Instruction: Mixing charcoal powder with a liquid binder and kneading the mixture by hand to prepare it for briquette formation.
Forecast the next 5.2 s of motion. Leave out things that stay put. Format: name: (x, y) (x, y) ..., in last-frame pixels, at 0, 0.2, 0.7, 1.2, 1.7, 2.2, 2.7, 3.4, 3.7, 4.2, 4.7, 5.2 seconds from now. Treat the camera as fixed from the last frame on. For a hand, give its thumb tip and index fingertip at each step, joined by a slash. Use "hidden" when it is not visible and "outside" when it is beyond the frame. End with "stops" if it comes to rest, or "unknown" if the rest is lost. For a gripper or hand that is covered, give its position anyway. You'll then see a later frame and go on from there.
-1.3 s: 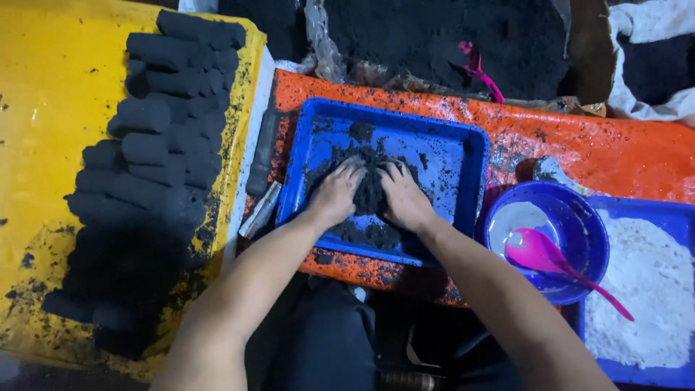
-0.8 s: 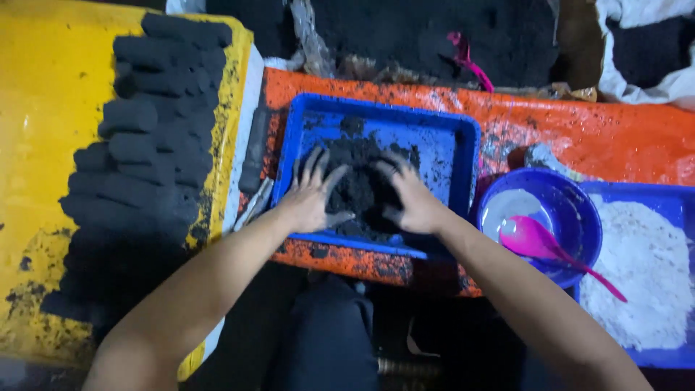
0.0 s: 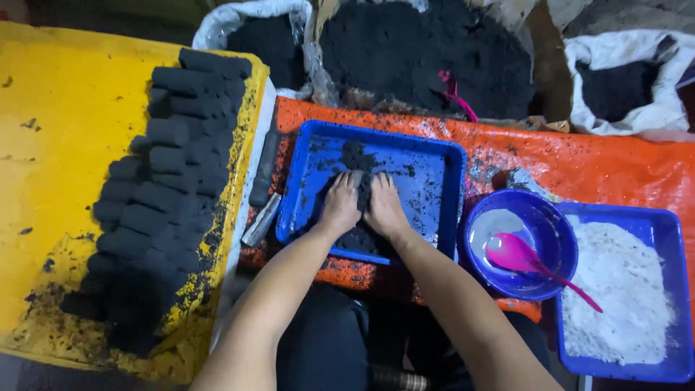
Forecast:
left hand: (356, 208)/(352, 182) (362, 242)/(360, 186) (349, 212)/(355, 182) (354, 190)/(357, 185) (343, 192)/(352, 181) (351, 244)/(347, 186) (368, 215)/(356, 165) (348, 210)/(352, 178) (351, 210)/(353, 164) (362, 219)/(352, 179) (351, 200)/(356, 174) (357, 235)/(336, 176)
right hand: (365, 209)/(371, 176) (371, 223)/(369, 184) (372, 220)/(367, 182) (380, 204)/(382, 184) (383, 213)/(373, 189) (371, 232)/(378, 189) (352, 177)/(352, 156) (372, 212)/(360, 178) (369, 207)/(361, 179) (356, 200)/(359, 171) (369, 220)/(362, 185) (370, 205)/(376, 170)

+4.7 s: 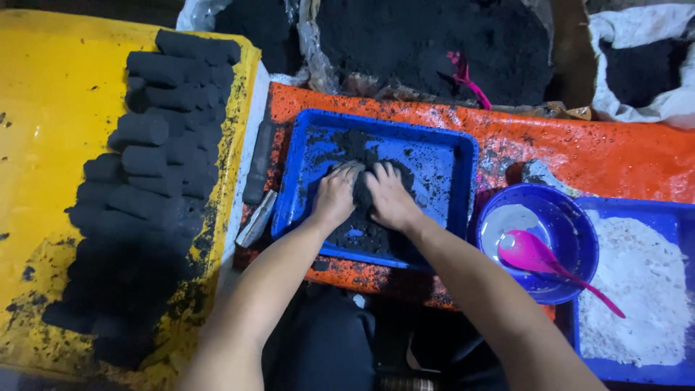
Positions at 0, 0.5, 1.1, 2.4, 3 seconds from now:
left hand: (355, 195)/(360, 167) (362, 236)/(339, 170) (350, 197)/(360, 167) (359, 236)/(351, 172) (362, 219)/(355, 183)
right hand: (374, 215)/(366, 177) (376, 204)/(383, 165) (371, 197)/(365, 168) (369, 198)/(377, 168) (366, 201)/(363, 184)

